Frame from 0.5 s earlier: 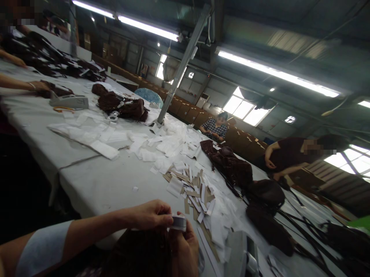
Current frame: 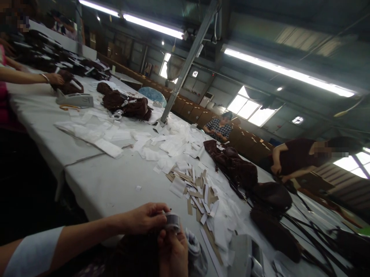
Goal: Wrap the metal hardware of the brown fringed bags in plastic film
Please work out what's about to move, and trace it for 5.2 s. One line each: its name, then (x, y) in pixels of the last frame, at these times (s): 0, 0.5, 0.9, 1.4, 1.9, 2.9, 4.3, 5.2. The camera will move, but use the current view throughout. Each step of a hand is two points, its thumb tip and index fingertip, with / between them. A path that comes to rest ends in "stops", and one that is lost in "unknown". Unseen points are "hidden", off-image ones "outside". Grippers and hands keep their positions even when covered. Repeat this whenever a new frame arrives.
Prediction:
coiled strap in white wrapping: (172, 222) (169, 220) (169, 218) (169, 221) (161, 221) (167, 240) (171, 245) (165, 237)
left hand: (169, 218)/(170, 221) (167, 218)/(165, 221) (168, 213)/(162, 218) (168, 215)/(166, 227) (165, 217)/(163, 224) (167, 239)/(169, 250) (174, 241)/(171, 255) (156, 242)/(172, 245)
right hand: (169, 224)/(172, 227) (166, 225)/(167, 217) (166, 223)/(174, 208) (174, 217)/(172, 213) (164, 231)/(172, 206) (174, 236)/(168, 234) (160, 248)/(163, 227) (169, 238)/(165, 227)

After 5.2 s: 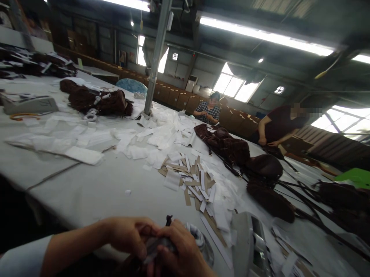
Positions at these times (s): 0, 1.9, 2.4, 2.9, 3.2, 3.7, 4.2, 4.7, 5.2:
coiled strap in white wrapping: (156, 248) hidden hidden (156, 214) (152, 207) (155, 212) (157, 217) (159, 224) (160, 225)
cardboard strip: hidden hidden hidden (201, 178) (223, 186) (179, 215) (163, 223) (163, 227) (163, 223)
right hand: (161, 248)/(157, 234) (186, 185)/(184, 182) (184, 171)/(182, 172) (195, 173)/(193, 174) (199, 183)/(198, 181) (183, 216)/(180, 215) (162, 222)/(158, 225) (161, 224)/(155, 227) (159, 234)/(159, 224)

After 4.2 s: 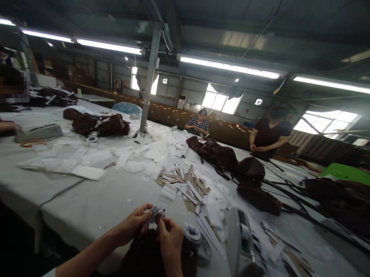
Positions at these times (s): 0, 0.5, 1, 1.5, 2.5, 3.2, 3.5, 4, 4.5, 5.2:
coiled strap in white wrapping: (156, 214) (157, 219) (158, 218) (159, 222) (155, 216) (158, 225) (153, 229) (155, 232) (156, 241) (154, 232)
cardboard strip: (161, 218) (161, 221) (160, 217) (158, 213) (150, 208) (157, 215) (156, 221) (155, 228) (157, 238) (154, 231)
left hand: (154, 211)/(157, 211) (156, 219)/(157, 216) (157, 219)/(158, 214) (158, 223)/(159, 218) (153, 217)/(153, 224) (154, 231)/(152, 234) (154, 236)/(154, 239) (153, 242)/(151, 244) (154, 247)/(149, 249) (154, 238)/(148, 247)
right hand: (159, 216)/(156, 221) (159, 218)/(154, 224) (158, 224)/(157, 220) (159, 226)/(159, 225) (156, 229)/(159, 223) (163, 223)/(156, 222) (157, 222)/(156, 225) (157, 227)/(150, 231) (163, 230)/(163, 240) (162, 229)/(157, 238)

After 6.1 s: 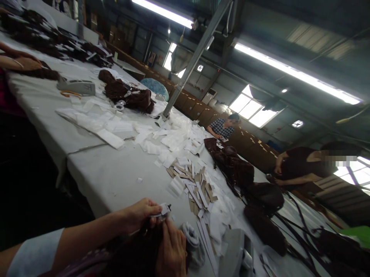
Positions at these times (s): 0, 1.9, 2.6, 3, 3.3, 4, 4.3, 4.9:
coiled strap in white wrapping: (162, 212) (164, 228) (171, 235) (170, 232) (170, 230) (169, 233) (163, 220) (165, 225)
cardboard strip: (164, 210) (163, 226) (169, 235) (168, 231) (169, 230) (167, 231) (162, 219) (164, 226)
left hand: (166, 211)/(161, 220) (163, 228)/(158, 236) (173, 235)/(166, 243) (171, 234)/(166, 241) (171, 233)/(169, 240) (173, 231)/(165, 245) (166, 217)/(158, 232) (164, 229)/(164, 231)
right hand: (167, 239)/(166, 219) outside (172, 245)/(164, 249) (171, 236)/(165, 239) (170, 236)/(165, 231) (171, 235)/(167, 235) (183, 244)/(180, 236) (164, 241)/(174, 222)

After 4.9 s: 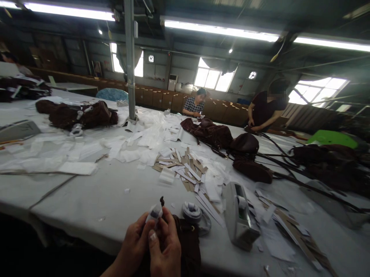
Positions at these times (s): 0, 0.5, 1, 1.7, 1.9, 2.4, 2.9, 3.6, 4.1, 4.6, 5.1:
brown fringed bag: (182, 248) (182, 248) (182, 248) (156, 242) (154, 243) (152, 250) (148, 255) (148, 249) (154, 243) (159, 239) (157, 247)
coiled strap in white wrapping: (154, 215) (146, 238) (130, 218) (141, 196) stops
cardboard strip: (153, 217) (147, 237) hidden hidden hidden hidden hidden hidden hidden hidden hidden
left hand: (154, 219)/(158, 221) (145, 241)/(146, 216) (128, 211)/(132, 199) (153, 221)/(164, 244) (162, 230)/(163, 243) (167, 234)/(166, 249) (162, 247)/(163, 262) (161, 241)/(166, 257) (150, 221)/(150, 234) (167, 173)/(166, 175) (165, 175)/(164, 176)
right hand: (153, 229)/(164, 208) (130, 263)/(149, 217) (166, 232)/(169, 213) (165, 253)/(159, 248) (166, 264)/(154, 269) (151, 219)/(156, 223) (156, 210)/(159, 222) unknown

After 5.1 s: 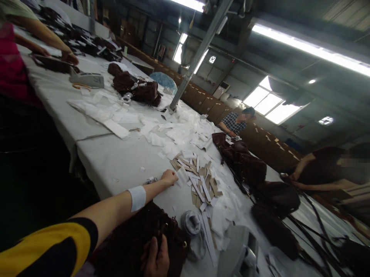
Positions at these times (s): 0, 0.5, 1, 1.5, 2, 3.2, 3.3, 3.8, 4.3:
brown fringed bag: (149, 240) (142, 249) (147, 240) (146, 243) (148, 243) (149, 243) (149, 244) (147, 240) (145, 241)
white plastic film piece: (182, 177) (158, 197) (135, 254) (149, 244) (146, 237) (140, 232) (137, 235) (138, 221) (140, 226)
left hand: (179, 175)/(177, 176) (161, 184)/(160, 187) (146, 241)/(144, 245) (156, 231)/(156, 235) (152, 232)/(150, 244) (151, 234)/(145, 242) (151, 229)/(148, 236) (150, 231)/(148, 227) (145, 233)/(151, 231)
right hand: (154, 237)/(153, 233) (163, 243)/(159, 234) (166, 245)/(166, 235) (161, 253)/(168, 249) (147, 255)/(148, 249) (143, 253)/(139, 246) (154, 245)/(149, 246) (153, 222)/(150, 237) (153, 221)/(152, 238)

